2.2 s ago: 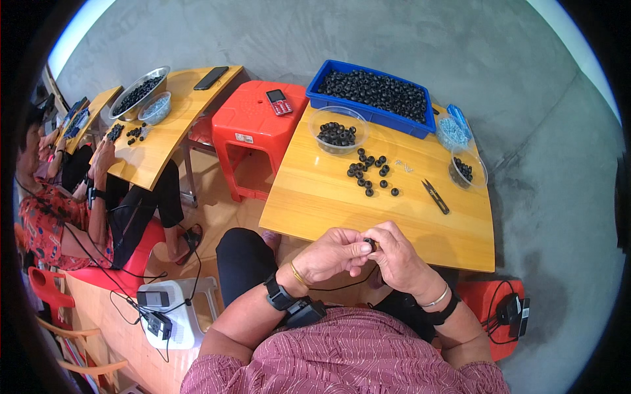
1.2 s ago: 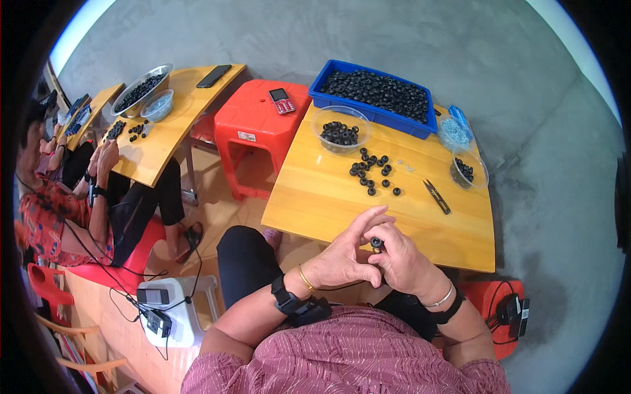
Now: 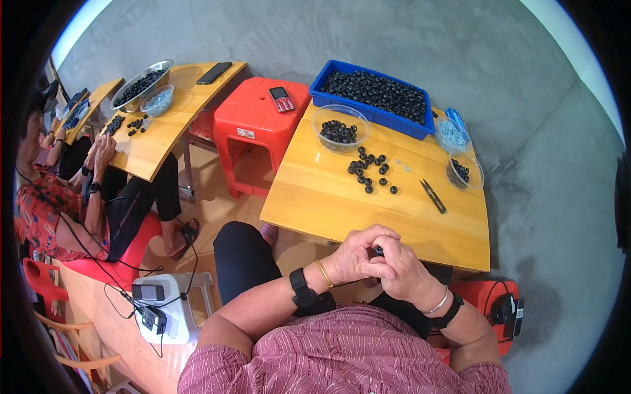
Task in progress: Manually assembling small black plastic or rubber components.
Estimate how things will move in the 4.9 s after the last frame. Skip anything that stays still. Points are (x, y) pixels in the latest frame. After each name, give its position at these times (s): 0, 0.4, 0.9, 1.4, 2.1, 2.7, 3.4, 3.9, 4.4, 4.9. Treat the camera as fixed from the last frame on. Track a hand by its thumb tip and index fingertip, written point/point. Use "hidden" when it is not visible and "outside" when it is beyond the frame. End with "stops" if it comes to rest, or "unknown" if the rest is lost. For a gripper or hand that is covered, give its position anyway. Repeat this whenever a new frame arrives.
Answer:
black round plastic component: (378, 250) (377, 250) (383, 240) (374, 235) (368, 230) (367, 232) (364, 228) (370, 214) (370, 217) hidden
left hand: (392, 279)/(396, 238) (395, 277)/(393, 239) (367, 233)/(378, 235) (370, 233)/(375, 233) (363, 232)/(364, 227) (362, 237)/(362, 230) (358, 230)/(360, 229) (364, 217)/(368, 212) (363, 214)/(366, 221) (360, 215)/(368, 214)
right hand: (374, 261)/(374, 247) (373, 260)/(374, 246) (374, 252)/(378, 230) (368, 246)/(378, 226) (366, 233)/(375, 232) (372, 234)/(376, 235) (369, 229)/(372, 232) (378, 219)/(382, 218) (385, 225)/(386, 214) (469, 161)/(474, 156)

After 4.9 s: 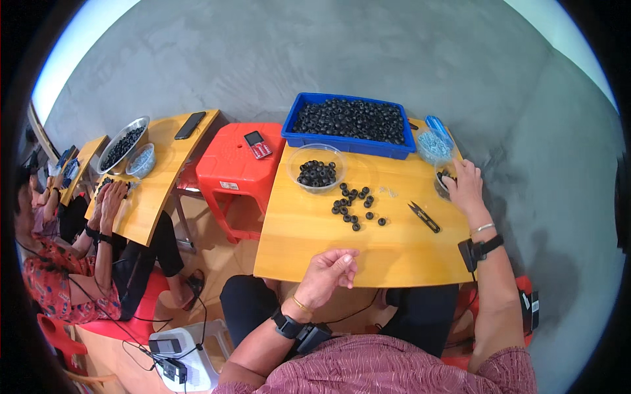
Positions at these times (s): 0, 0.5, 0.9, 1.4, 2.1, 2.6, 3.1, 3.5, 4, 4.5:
black round plastic component: (356, 227) (356, 227) (356, 227) (356, 227) (349, 244) (345, 241) (349, 245) (367, 257) (367, 259) (371, 269)
tiny silvery spring: hidden hidden hidden hidden hidden hidden (380, 227) (383, 252) (380, 257) (370, 257)
left hand: (349, 256)/(357, 252) (340, 254)/(350, 250) (347, 255)/(354, 251) (353, 238)/(355, 222) (346, 241)/(352, 244) (338, 240)/(350, 236) (341, 244)/(351, 240) (360, 258)/(369, 249) (360, 262)/(368, 252) (369, 270)/(373, 262)
right hand: (454, 173)/(458, 166) (353, 206)/(353, 202) (388, 183)/(391, 183) (395, 208)/(396, 206) (391, 214)/(391, 209) (385, 223)/(383, 221) (384, 228)/(386, 226) (387, 255)/(387, 251) (390, 260)/(391, 256) (387, 272)/(386, 268)

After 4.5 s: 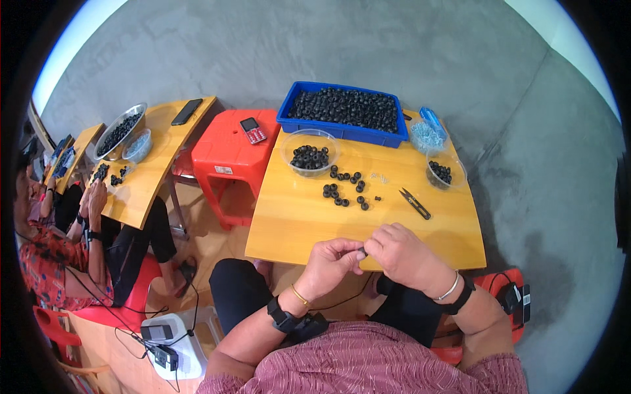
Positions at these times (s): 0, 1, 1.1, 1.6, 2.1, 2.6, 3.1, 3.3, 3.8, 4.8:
black round plastic component: (362, 252) (342, 236) (340, 235) (348, 239) (347, 240) (346, 240) (345, 240) (346, 239) (346, 240) (349, 253)
small black plastic plug: (378, 198) hidden hidden (365, 238) (365, 239) (358, 243) (358, 243) (357, 244) (356, 241) (355, 252)
tiny silvery spring: (360, 239) (344, 238) (342, 238) (351, 241) (351, 242) (352, 242) (352, 242) (352, 242) (352, 241) hidden
left hand: (360, 253)/(364, 245) (335, 240)/(344, 232) (334, 238)/(343, 232) (341, 242)/(348, 233) (342, 244)/(349, 235) (342, 245)/(346, 234) (343, 245)/(347, 233) (343, 245)/(346, 233) (342, 245)/(346, 234) (346, 256)/(351, 247)
right hand: (377, 254)/(377, 251) (376, 201)/(382, 196) (378, 200)/(383, 198) (372, 237)/(364, 233) (377, 237)/(373, 235) (369, 240)/(366, 238) (368, 240)/(365, 239) (368, 241)/(364, 238) (367, 239)/(363, 236) (361, 248)/(365, 249)

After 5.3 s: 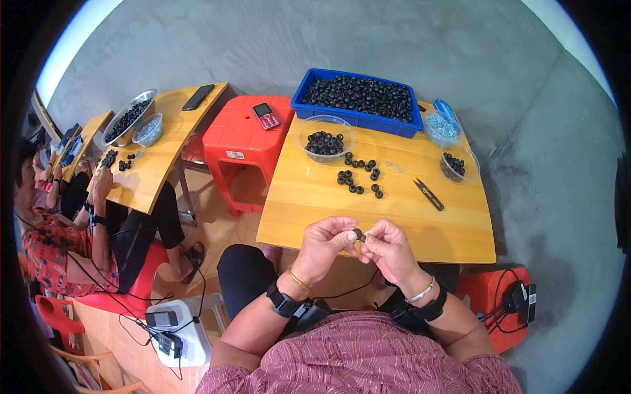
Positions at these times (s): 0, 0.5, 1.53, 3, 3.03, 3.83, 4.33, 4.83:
black round plastic component: (358, 233) (360, 235) hidden (365, 253) (365, 253) (366, 252) (365, 244) (364, 238)
left hand: (353, 236)/(357, 225) (354, 236)/(362, 230) (362, 244)/(367, 241) (383, 289)/(384, 226) (384, 289)/(385, 230) (388, 278)/(382, 238) (365, 242)/(371, 246) (362, 239)/(366, 239)
right hand: (368, 237)/(373, 238) (364, 242)/(369, 243) (365, 254)/(365, 237) (359, 267)/(362, 250) (360, 268)/(363, 252) (364, 261)/(362, 248) (364, 255)/(363, 236) (364, 248)/(375, 239)

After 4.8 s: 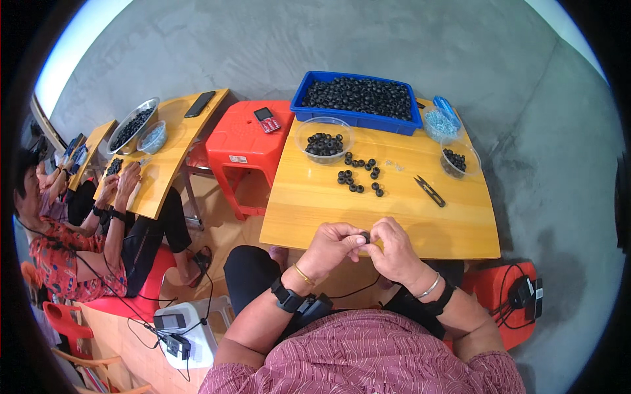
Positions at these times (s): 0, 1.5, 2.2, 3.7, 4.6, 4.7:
black round plastic component: (365, 236) hidden (358, 230) (370, 233) (352, 220) (349, 220)
left hand: (363, 237)/(367, 238) (357, 243)/(358, 241) (357, 233)/(360, 228) (362, 238)/(365, 233) (343, 222)/(353, 215) (342, 223)/(354, 214)
right hand: (366, 247)/(376, 238) (365, 238)/(367, 241) (364, 230)/(369, 232) (383, 233)/(384, 226) (434, 195)/(435, 189) (437, 197)/(437, 192)

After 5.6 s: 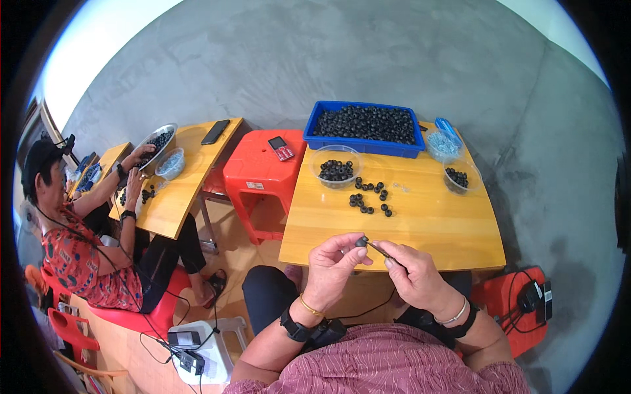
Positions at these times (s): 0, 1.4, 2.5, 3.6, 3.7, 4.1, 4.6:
black round plastic component: (361, 242) (365, 248) (362, 240) (370, 252) (369, 250) (373, 253) (371, 256)
black thread snips: (385, 254) (382, 255) (378, 248) (435, 219) stops
left hand: (362, 252)/(362, 236) (363, 251)/(361, 239) (361, 245)/(364, 242) (368, 253)/(369, 254) (369, 253)/(370, 251) (371, 258)/(371, 251) (369, 260)/(368, 256)
right hand: (390, 263)/(380, 243) (390, 265)/(376, 237) (390, 265)/(378, 236) (374, 258)/(377, 252) stops

